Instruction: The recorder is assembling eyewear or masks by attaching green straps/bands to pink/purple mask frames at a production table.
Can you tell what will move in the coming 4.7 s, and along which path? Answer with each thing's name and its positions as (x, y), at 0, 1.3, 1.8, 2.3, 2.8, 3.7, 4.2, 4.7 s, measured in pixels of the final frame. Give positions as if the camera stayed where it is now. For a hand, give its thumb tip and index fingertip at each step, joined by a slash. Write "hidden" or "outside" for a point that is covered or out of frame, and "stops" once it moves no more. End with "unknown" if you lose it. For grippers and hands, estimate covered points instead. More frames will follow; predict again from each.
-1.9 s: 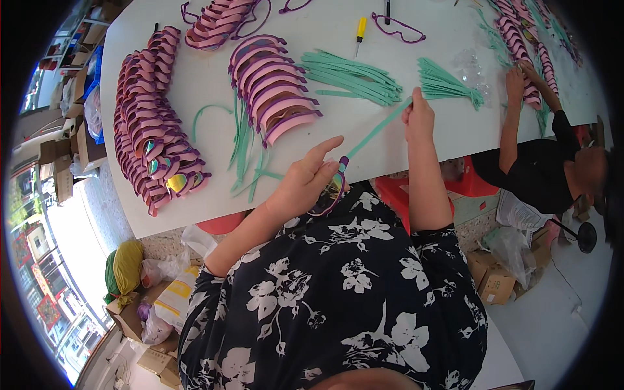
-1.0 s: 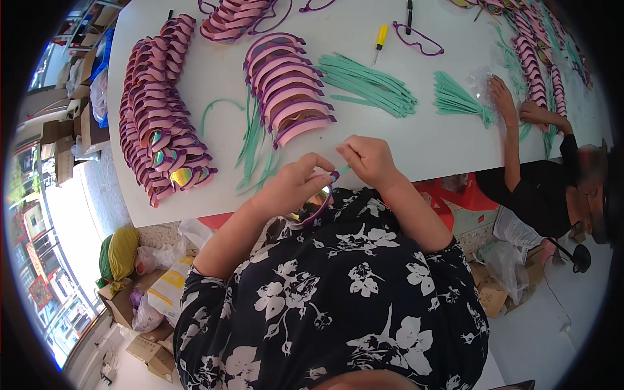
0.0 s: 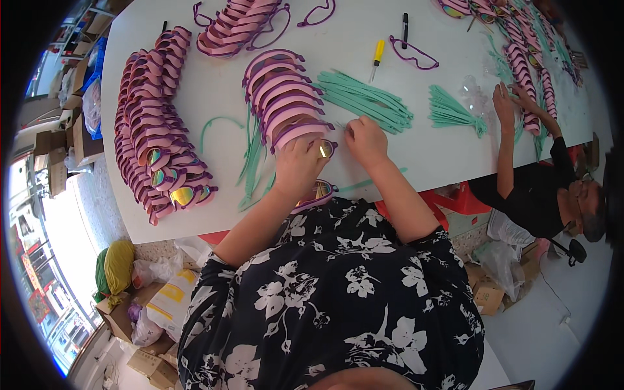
pink and purple mirrored goggles: (312, 148) (320, 155) (325, 155) (316, 157) (302, 160) (325, 173) (329, 189) (332, 194)
green rubber strap: hidden (349, 166) (354, 178) (354, 182) (346, 189) (349, 191) (335, 218) (334, 222)
left hand: (325, 162)/(316, 144) (332, 164)/(326, 134) (333, 163)/(334, 140) (333, 165)/(340, 144) (326, 172)/(333, 148) (338, 179)/(328, 166) (337, 198)/(338, 154) (337, 204)/(341, 164)
right hand: (350, 133)/(352, 125) (345, 158)/(343, 153) (348, 156)/(342, 159) (348, 158)/(342, 163) (345, 164)/(336, 166) (342, 165)/(335, 166) (348, 171)/(340, 176) (346, 187)/(330, 188)

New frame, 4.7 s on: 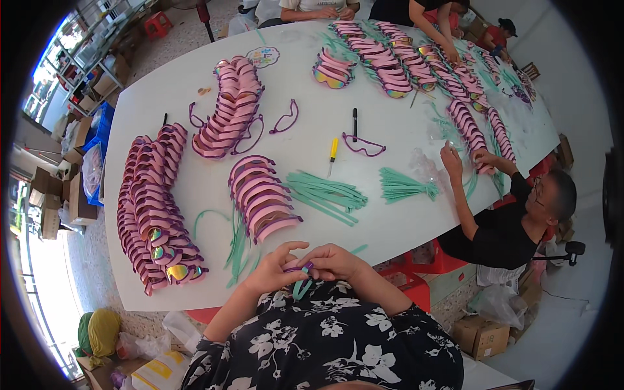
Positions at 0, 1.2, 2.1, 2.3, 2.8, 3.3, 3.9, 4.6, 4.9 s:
pink and purple mirrored goggles: (300, 268) (308, 267) (299, 271) (299, 275) (270, 271) (287, 264) (285, 271) stops
pink and purple mirrored goggles: (276, 226) (276, 226) (276, 226) (276, 226) (276, 226) (276, 226) (280, 231) (282, 259) (282, 256)
green rubber strap: (302, 288) (307, 277) (315, 246) (312, 259) (308, 250) (351, 250) stops
left hand: (305, 276)/(306, 245) (304, 255)/(304, 259) (299, 254)/(298, 263) (304, 258)/(305, 265) (286, 254)/(283, 256) (289, 268)/(287, 257) (279, 235)/(274, 223) (286, 246)/(291, 245) (283, 239)/(290, 237)
right hand: (312, 263)/(300, 265) (322, 234)/(320, 249) (317, 230)/(317, 226) (302, 236)/(301, 249) (294, 255)/(293, 247) (309, 259)/(310, 252) (299, 234)/(296, 226) (306, 206)/(306, 197) (308, 206)/(312, 202)

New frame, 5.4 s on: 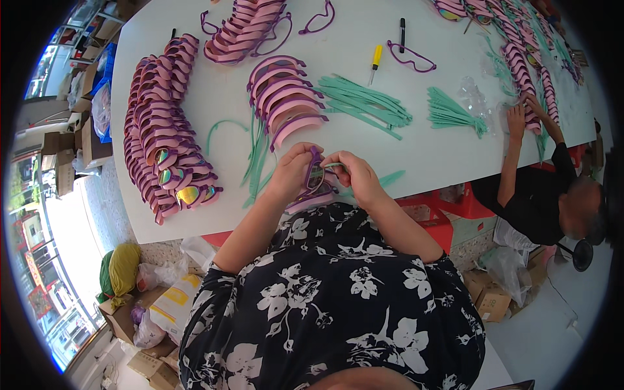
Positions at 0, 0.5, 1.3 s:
pink and purple mirrored goggles: (314, 171) (315, 172) (308, 182)
green rubber strap: (334, 167) (335, 187) (335, 193)
left hand: (308, 155)/(318, 149) (312, 155)/(321, 155) (322, 170)/(322, 163)

